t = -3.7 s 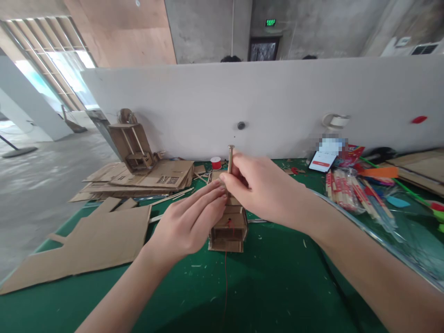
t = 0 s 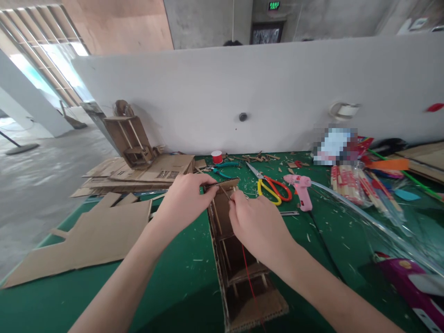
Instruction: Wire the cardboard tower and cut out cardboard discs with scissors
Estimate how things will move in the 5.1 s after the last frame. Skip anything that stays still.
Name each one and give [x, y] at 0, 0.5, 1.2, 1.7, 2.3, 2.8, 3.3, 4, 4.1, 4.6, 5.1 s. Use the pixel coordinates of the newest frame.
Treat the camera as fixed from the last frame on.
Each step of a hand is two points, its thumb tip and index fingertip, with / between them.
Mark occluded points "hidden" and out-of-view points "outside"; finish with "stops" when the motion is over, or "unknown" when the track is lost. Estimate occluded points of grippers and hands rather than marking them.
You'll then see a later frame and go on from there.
cardboard tower model: [240, 257] [241, 258] [224, 233] [218, 199] [221, 204] [220, 203] [219, 212] stops
thin pointed poking tool: [228, 196] [227, 194] [224, 198] [258, 214] [266, 242] stops
red string: [248, 276] [248, 276] [248, 276] [248, 276] [233, 276] [265, 289] hidden hidden hidden hidden hidden
left hand: [214, 187]/[218, 190] [214, 188]/[221, 188] [205, 179]/[206, 178] [205, 181]/[215, 175] [202, 186]/[212, 186] [202, 187]/[211, 185] [237, 228]/[245, 184] [255, 280]/[239, 296] [239, 273]/[224, 287] [256, 255]/[267, 229] [247, 239]/[243, 249]
right hand: [238, 202]/[235, 205] [231, 202]/[231, 205] [232, 207]/[231, 218] [259, 196]/[261, 203] [222, 236]/[236, 240] [279, 296]/[296, 314] [296, 280]/[296, 299] [373, 239]/[355, 237] unknown

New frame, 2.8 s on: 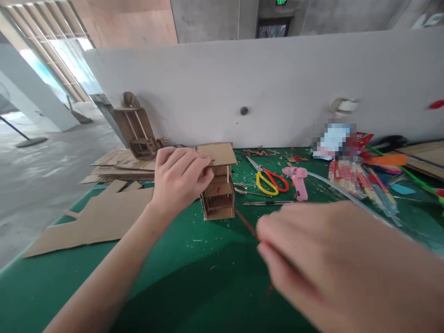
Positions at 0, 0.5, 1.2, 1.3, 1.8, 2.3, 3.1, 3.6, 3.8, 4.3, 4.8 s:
cardboard tower model: [218, 182] [217, 185] [217, 185] [217, 185] [217, 185] [217, 185] [217, 185] [217, 185] [216, 194] stops
red string: [248, 227] [271, 225] [283, 253] [320, 236] [264, 241] [220, 276] [215, 284] [220, 268] [218, 266] [213, 264] [213, 265]
left hand: [202, 169]/[211, 167] [232, 199]/[239, 158] [246, 239]/[232, 254] [233, 241]/[220, 252] [248, 221]/[259, 203] [240, 208]/[237, 219] [231, 227]/[215, 241] [201, 163]/[201, 151] [212, 174]/[215, 153] [202, 170]/[216, 164] [203, 174]/[218, 169]
right hand: [264, 248]/[278, 263] [273, 220]/[274, 238] [335, 187]/[324, 191] outside/[419, 148] [269, 205]/[255, 213] [243, 208]/[233, 210] [244, 180]/[234, 181] [218, 176]/[218, 178] [214, 175]/[213, 176] [215, 175]/[217, 183] [214, 180]/[214, 182]

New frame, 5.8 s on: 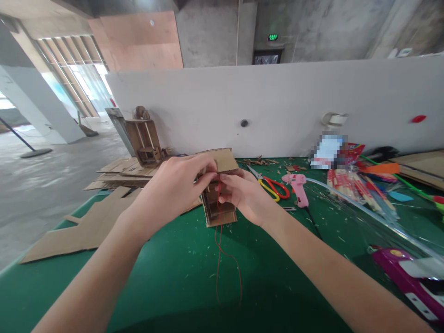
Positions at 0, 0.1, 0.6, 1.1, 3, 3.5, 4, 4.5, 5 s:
cardboard tower model: [219, 189] [219, 189] [221, 189] [222, 188] [186, 201] [194, 204] stops
red string: [220, 245] [220, 245] [218, 226] [244, 131] hidden [219, 171] [199, 140] [206, 159] [206, 150]
left hand: [211, 172]/[213, 177] [210, 171]/[212, 175] [206, 159]/[207, 150] [220, 167]/[221, 147] [170, 171]/[185, 159] [188, 194]/[213, 164] [203, 154]/[203, 166] [193, 141]/[196, 153] [193, 138]/[197, 149]
right hand: [219, 175]/[219, 176] [220, 174]/[218, 173] [228, 183]/[233, 186] [292, 93]/[280, 93] unknown

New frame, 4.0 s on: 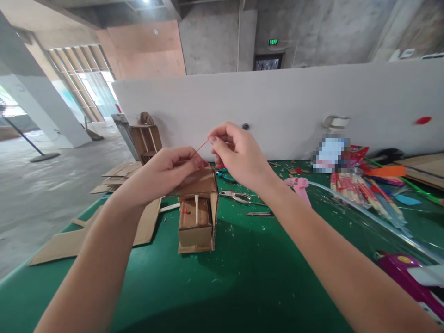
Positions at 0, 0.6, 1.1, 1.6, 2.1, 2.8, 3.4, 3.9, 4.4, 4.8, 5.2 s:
cardboard tower model: [198, 210] [194, 210] [194, 210] [194, 207] [201, 174] [210, 168] [211, 167] stops
red string: [202, 146] [208, 164] [208, 156] [216, 214] [220, 202] [228, 169] hidden hidden hidden hidden hidden
small cardboard rectangle: [193, 208] [193, 208] [193, 208] [193, 208] [193, 208] [193, 208] [193, 208] [193, 208] [193, 208] [198, 204] [210, 195]
metal hole punch pliers: [236, 196] [236, 196] [236, 196] [236, 196] [236, 196] [236, 196] [235, 191] [243, 190] stops
left hand: [205, 160]/[206, 171] [196, 147]/[199, 158] [196, 145]/[199, 155] [188, 195]/[194, 164] [203, 164]/[209, 143] [215, 152]/[213, 141] [214, 150]/[207, 135] [213, 158]/[196, 127] [170, 207]/[166, 191] [199, 209]/[197, 199] [209, 192]/[212, 184]
right hand: [210, 139]/[208, 143] [232, 192]/[229, 193] [228, 185]/[226, 189] [227, 215]/[227, 216] [228, 222]/[230, 224] [238, 171]/[238, 171] [237, 197]/[239, 194] [247, 192]/[251, 185] [272, 199]/[274, 196] [272, 200]/[273, 192] [264, 185]/[263, 188]

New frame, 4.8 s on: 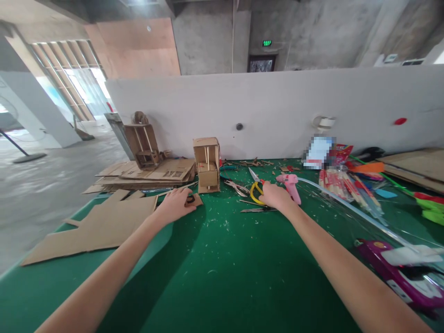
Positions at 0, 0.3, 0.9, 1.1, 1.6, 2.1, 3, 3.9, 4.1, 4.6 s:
yellow and red scissors: [259, 188] [259, 178] [259, 181] [256, 184] [258, 187] stops
small cardboard rectangle: [193, 201] [205, 192] [219, 219] [220, 223] [218, 226] [222, 230] [231, 238] stops
white marker pen: [167, 204] [167, 204] [167, 204] [167, 204] [178, 199] [225, 220] [251, 215] [251, 221] [246, 220] [245, 221]
left hand: [194, 206]/[192, 197] [204, 189]/[206, 182] [221, 214]/[221, 219] [222, 219]/[222, 209] [172, 200]/[171, 204] [229, 216]/[226, 222] [217, 246]/[228, 242] [219, 246]/[229, 241] stops
right hand: [264, 196]/[265, 189] [256, 182]/[255, 185] [259, 189]/[263, 181] [260, 193]/[262, 189] [267, 186]/[264, 181] [229, 237]/[222, 213] [236, 212]/[240, 219] [234, 219]/[242, 226] [231, 219]/[238, 227] [231, 220]/[238, 225]

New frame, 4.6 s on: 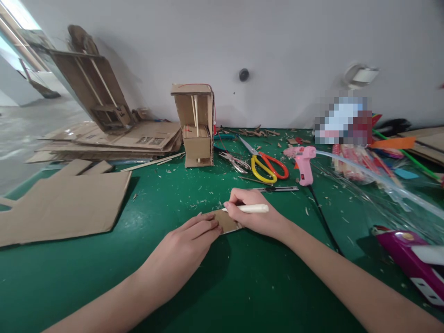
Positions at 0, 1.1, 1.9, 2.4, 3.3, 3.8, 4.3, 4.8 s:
small cardboard rectangle: [226, 221] [227, 221] [225, 221] [218, 216] [225, 224] [224, 223] stops
white marker pen: [248, 209] [266, 205] [259, 209] [265, 197] [251, 208] [256, 208] [258, 207] [245, 207]
left hand: [211, 239]/[224, 230] [210, 239]/[222, 230] [207, 238]/[221, 229] [214, 239]/[219, 228] [225, 259]/[233, 242] [220, 253]/[232, 241] [219, 259]/[235, 244] [194, 221]/[206, 211]
right hand: [226, 204]/[236, 212] [238, 198]/[249, 209] [237, 213]/[247, 218] [245, 187]/[248, 198] [231, 203]/[239, 211] [237, 207]/[249, 214] [233, 201]/[241, 209] [224, 205]/[233, 212]

